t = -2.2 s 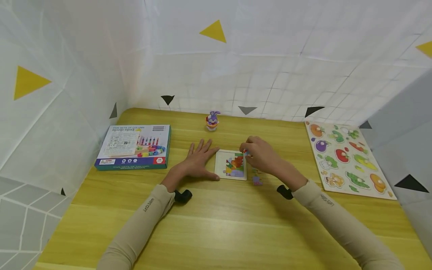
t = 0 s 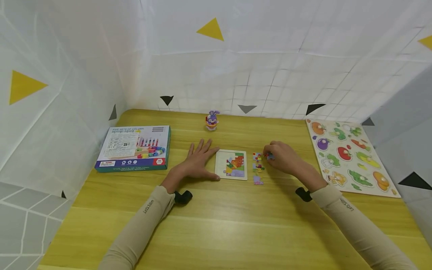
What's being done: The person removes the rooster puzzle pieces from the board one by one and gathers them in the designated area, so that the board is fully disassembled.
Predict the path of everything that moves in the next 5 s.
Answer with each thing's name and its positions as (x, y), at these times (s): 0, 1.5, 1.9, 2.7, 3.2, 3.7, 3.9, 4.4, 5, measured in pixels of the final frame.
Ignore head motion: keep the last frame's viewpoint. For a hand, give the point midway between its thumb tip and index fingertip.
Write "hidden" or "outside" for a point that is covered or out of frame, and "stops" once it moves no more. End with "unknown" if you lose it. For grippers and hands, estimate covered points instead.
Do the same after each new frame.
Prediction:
right hand: (270, 158) (252, 159) (245, 161) (233, 163) stops

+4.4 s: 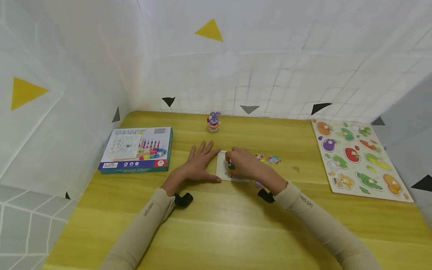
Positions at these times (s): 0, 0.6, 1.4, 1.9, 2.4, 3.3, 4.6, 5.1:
dark green and multicolored puzzle piece: (231, 164) (231, 165) (232, 165) (234, 163) (241, 164) (259, 167) (274, 170) (274, 170)
right hand: (232, 169) (233, 167) (233, 167) (235, 166) (241, 169) (260, 171) (276, 174) (275, 174)

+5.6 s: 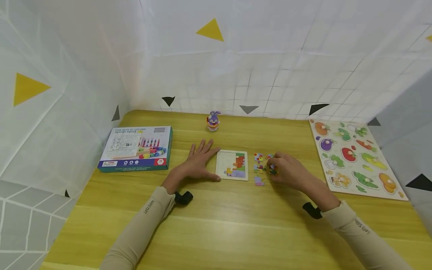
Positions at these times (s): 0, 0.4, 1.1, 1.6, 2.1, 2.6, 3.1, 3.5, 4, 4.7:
right hand: (274, 174) (273, 171) (255, 169) (245, 170) (234, 171) (233, 172) stops

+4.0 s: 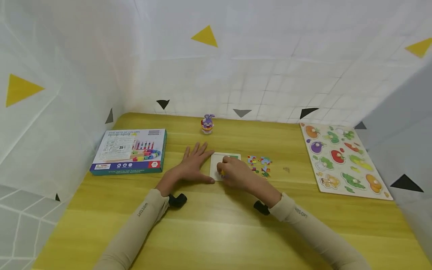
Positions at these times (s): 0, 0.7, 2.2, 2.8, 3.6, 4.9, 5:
yellow and purple puzzle piece: (221, 173) (222, 174) (242, 177) (251, 181) (263, 184) hidden hidden
right hand: (227, 176) (228, 177) (246, 179) (254, 181) (266, 186) (261, 180) (258, 178)

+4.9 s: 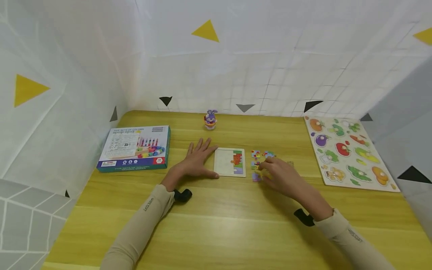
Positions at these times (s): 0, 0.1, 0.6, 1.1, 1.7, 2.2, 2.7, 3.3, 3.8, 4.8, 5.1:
right hand: (265, 175) (261, 173) (253, 165) (246, 162) (239, 160) (236, 158) (237, 161) (237, 160) (238, 156) (241, 156) (247, 159)

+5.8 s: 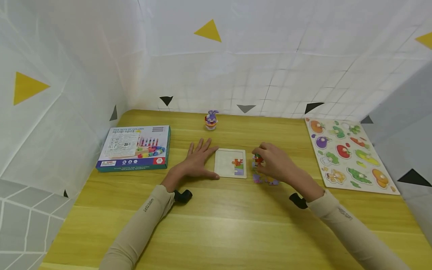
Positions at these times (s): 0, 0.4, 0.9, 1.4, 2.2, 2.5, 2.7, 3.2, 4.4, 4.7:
red and green puzzle piece: (259, 159) (268, 157) (275, 157) (280, 156) (282, 157) (281, 156) (281, 156) hidden (282, 157) (282, 157)
right hand: (259, 161) (269, 158) (275, 159) (282, 158) (283, 158) (284, 158) (283, 158) (272, 158) (250, 159) (246, 161)

